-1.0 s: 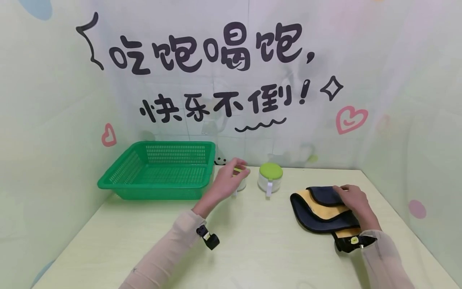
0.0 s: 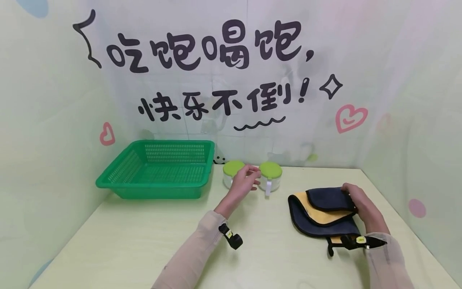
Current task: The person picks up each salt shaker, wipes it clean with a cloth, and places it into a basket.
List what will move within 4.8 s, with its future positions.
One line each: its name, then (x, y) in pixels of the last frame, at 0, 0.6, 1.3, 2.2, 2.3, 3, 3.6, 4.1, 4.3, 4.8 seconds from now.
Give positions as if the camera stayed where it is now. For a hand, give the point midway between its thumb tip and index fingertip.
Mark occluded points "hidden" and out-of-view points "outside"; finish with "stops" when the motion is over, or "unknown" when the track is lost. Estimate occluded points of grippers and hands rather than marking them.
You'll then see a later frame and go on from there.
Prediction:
green-lidded salt shaker: (270, 176) (270, 176) (270, 176) (270, 178) (269, 178) (268, 178) (267, 169) (268, 162) (270, 161) (272, 161)
navy and yellow cloth: (323, 211) (320, 207) (318, 196) (318, 183) (318, 183) (318, 184) (316, 187) (314, 190) (313, 190) (309, 192)
left hand: (253, 171) (258, 174) (261, 182) (265, 187) (265, 188) (259, 181) (255, 172) (253, 167) stops
right hand: (334, 188) (327, 184) (316, 174) (320, 161) (319, 161) (318, 162) (314, 164) (310, 167) (308, 167) (304, 170)

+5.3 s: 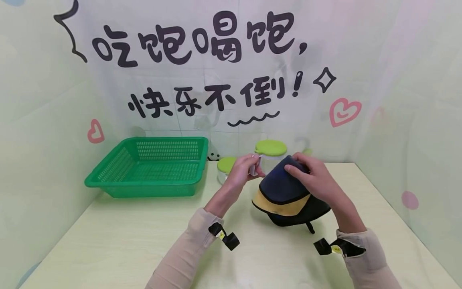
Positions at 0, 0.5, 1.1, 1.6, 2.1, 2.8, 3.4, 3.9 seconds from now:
navy and yellow cloth: (290, 193) (282, 200) (285, 207) (282, 202) (284, 205) (281, 204) (285, 211) (282, 204)
right hand: (281, 169) (269, 169) (263, 181) (263, 172) (263, 176) (264, 174) (261, 183) (264, 175)

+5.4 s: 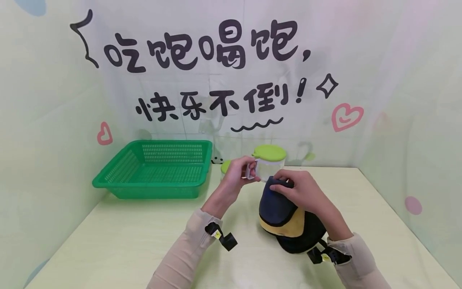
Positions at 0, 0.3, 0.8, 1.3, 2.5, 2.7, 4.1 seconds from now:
right hand: (265, 186) (269, 176) (269, 176) (267, 183) (266, 181) stops

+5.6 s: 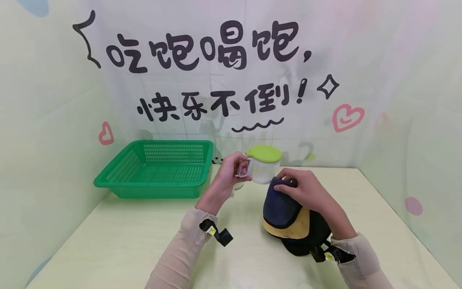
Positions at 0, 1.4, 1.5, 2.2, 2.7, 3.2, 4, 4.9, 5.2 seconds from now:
navy and yellow cloth: (293, 217) (294, 215) (294, 214) (292, 210) (297, 216) (295, 207) (299, 217) (299, 215) (299, 212)
right hand: (269, 184) (270, 184) (270, 183) (275, 174) (272, 183) (277, 173) (274, 184) (276, 182) (278, 178)

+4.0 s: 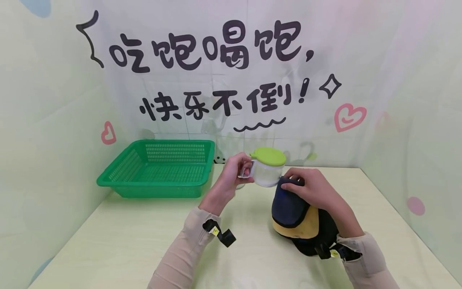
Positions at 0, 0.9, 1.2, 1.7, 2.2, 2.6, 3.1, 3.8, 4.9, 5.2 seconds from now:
green-lidded salt shaker: (268, 166) (268, 167) (268, 167) (269, 168) (270, 169) (271, 169) (271, 170) (273, 172) stops
navy and yellow cloth: (301, 217) (301, 214) (302, 211) (304, 209) (304, 210) (305, 207) (305, 214) (305, 205) (303, 210) (303, 213)
right hand: (276, 184) (278, 181) (280, 177) (281, 175) (282, 175) (283, 172) (280, 181) (286, 170) (283, 174) (282, 182)

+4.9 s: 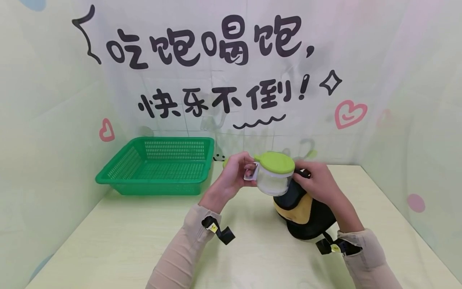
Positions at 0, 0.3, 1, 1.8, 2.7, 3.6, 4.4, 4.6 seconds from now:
green-lidded salt shaker: (275, 173) (275, 173) (278, 176) (277, 175) (280, 178) stops
navy and yellow cloth: (302, 208) (302, 211) (301, 208) (303, 213) (298, 209) (292, 210) (288, 211) (288, 211)

